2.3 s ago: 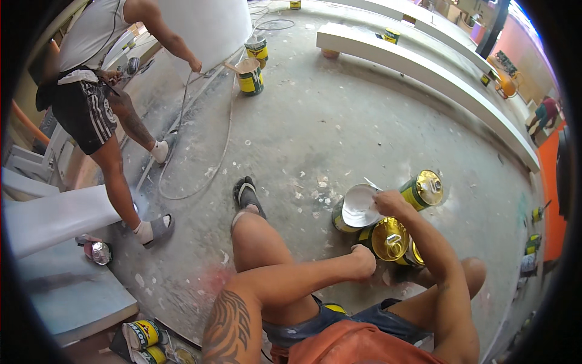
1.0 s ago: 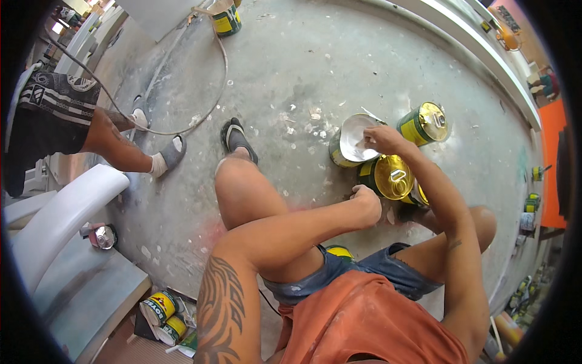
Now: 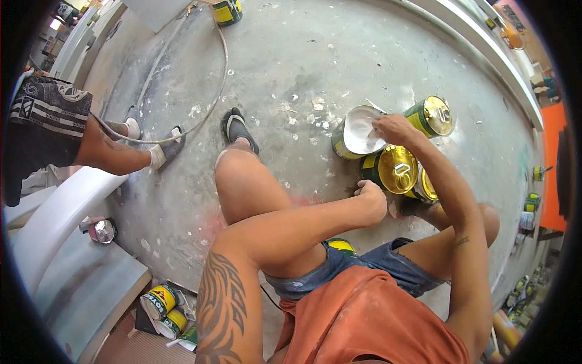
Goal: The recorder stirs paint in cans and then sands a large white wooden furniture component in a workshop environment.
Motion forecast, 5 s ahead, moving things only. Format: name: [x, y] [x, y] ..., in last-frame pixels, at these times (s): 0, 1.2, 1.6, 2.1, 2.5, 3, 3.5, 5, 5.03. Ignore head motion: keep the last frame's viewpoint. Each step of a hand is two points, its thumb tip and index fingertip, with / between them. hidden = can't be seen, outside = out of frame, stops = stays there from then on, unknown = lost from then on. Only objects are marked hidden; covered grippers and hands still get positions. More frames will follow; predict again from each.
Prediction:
flat wooden paint stirring stick: [372, 133] [360, 127] [367, 118] [364, 122] [371, 117] [364, 116] [365, 117] [362, 117] [359, 119]
right hand: [374, 133]/[377, 130] [367, 129]/[368, 125] [374, 124]/[375, 119] [369, 125]/[370, 122] [375, 118]/[377, 115] [368, 119]/[371, 117] [370, 117]/[371, 116] [369, 120]/[370, 116] [367, 122]/[368, 117]

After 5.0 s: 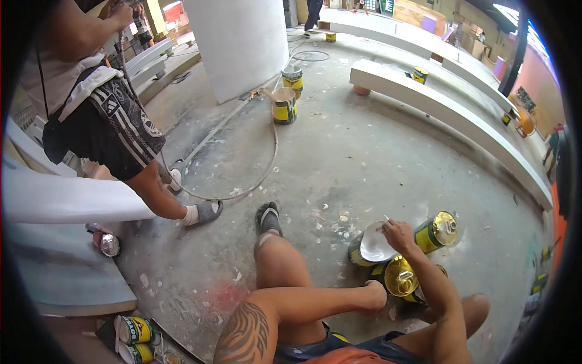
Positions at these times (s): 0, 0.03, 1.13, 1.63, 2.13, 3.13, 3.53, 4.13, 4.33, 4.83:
flat wooden paint stirring stick: [379, 229] [377, 231] [374, 237] [374, 240] [374, 237] [374, 228] [390, 238] [391, 232] [401, 230] [419, 225]
right hand: [384, 233]/[386, 229] [383, 234]/[384, 230] [380, 237]/[380, 235] [381, 240]/[381, 237] [380, 240]/[382, 238] [379, 228]/[378, 223] [395, 238]/[393, 235] [414, 226]/[414, 228] [426, 225]/[423, 227] [449, 222]/[444, 223]

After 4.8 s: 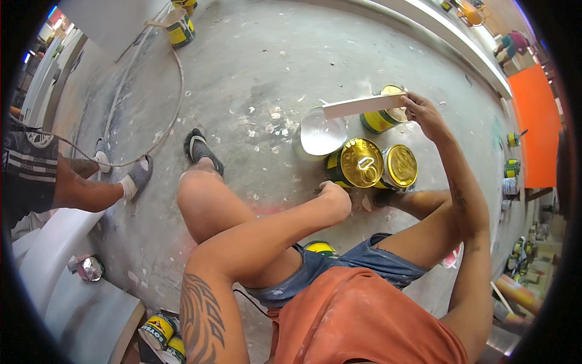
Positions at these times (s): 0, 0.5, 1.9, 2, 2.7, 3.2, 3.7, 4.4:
flat wooden paint stirring stick: [366, 105] [370, 101] [367, 103] [366, 103] [362, 107] [329, 120] [315, 128] [317, 129]
left hand: [334, 213]/[333, 209] [334, 211]/[332, 209] [335, 211]/[333, 209] [335, 211]/[333, 209] [335, 211]/[334, 209] [344, 218]/[343, 207] [351, 209]/[352, 197] [358, 213]/[353, 197]
right hand: [403, 98]/[396, 100] [411, 96]/[402, 95] [402, 91]/[397, 95] [401, 90]/[397, 95] [393, 94]/[391, 96] [345, 113]/[347, 109] [316, 125]/[319, 123] [318, 125]/[321, 123]

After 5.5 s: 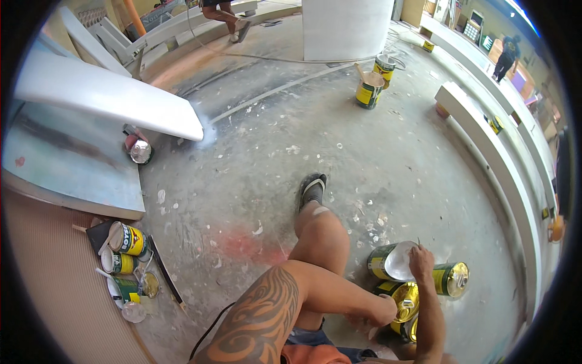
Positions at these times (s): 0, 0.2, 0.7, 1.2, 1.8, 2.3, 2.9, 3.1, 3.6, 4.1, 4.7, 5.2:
flat wooden paint stirring stick: [409, 253] [400, 256] [404, 255] [410, 256] [409, 255] [417, 257] [412, 255] [399, 261] [399, 261] [398, 252] [399, 263] [398, 261]
left hand: [366, 324]/[376, 319] [365, 323]/[375, 318] [366, 323]/[375, 317] [367, 326]/[375, 318] [369, 326]/[376, 320] [368, 327]/[375, 319] [368, 326]/[376, 318] [368, 326]/[374, 318] [365, 324]/[375, 318] [362, 325]/[370, 318] [361, 326]/[364, 318] [359, 321]/[361, 316]
right hand: [411, 253]/[413, 253] [401, 255]/[403, 254] [406, 252]/[409, 250] [413, 258]/[414, 259] [411, 256]/[413, 256] [419, 257]/[420, 257] [415, 257]/[416, 256] [405, 262]/[407, 261] [404, 262]/[407, 259] [403, 256]/[405, 255] [401, 264]/[403, 261] [403, 262]/[404, 261]

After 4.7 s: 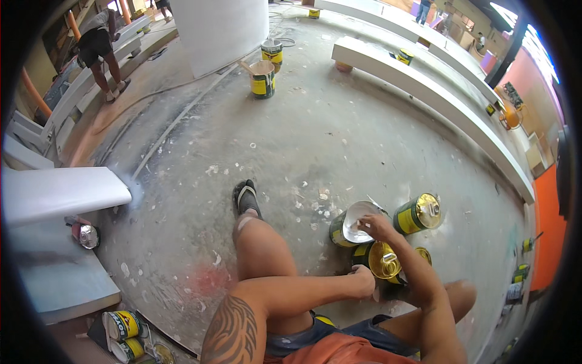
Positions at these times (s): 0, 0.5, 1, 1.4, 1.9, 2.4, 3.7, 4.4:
flat wooden paint stirring stick: [357, 226] [355, 225] [356, 223] [354, 215] [355, 227] [351, 212] [372, 208] [370, 215]
right hand: [359, 226]/[361, 222] [361, 224]/[361, 222] [360, 223]/[359, 221] [358, 217]/[360, 214] [359, 226]/[355, 223] [357, 215]/[355, 209] [382, 209]/[385, 205] [372, 215]/[375, 213]

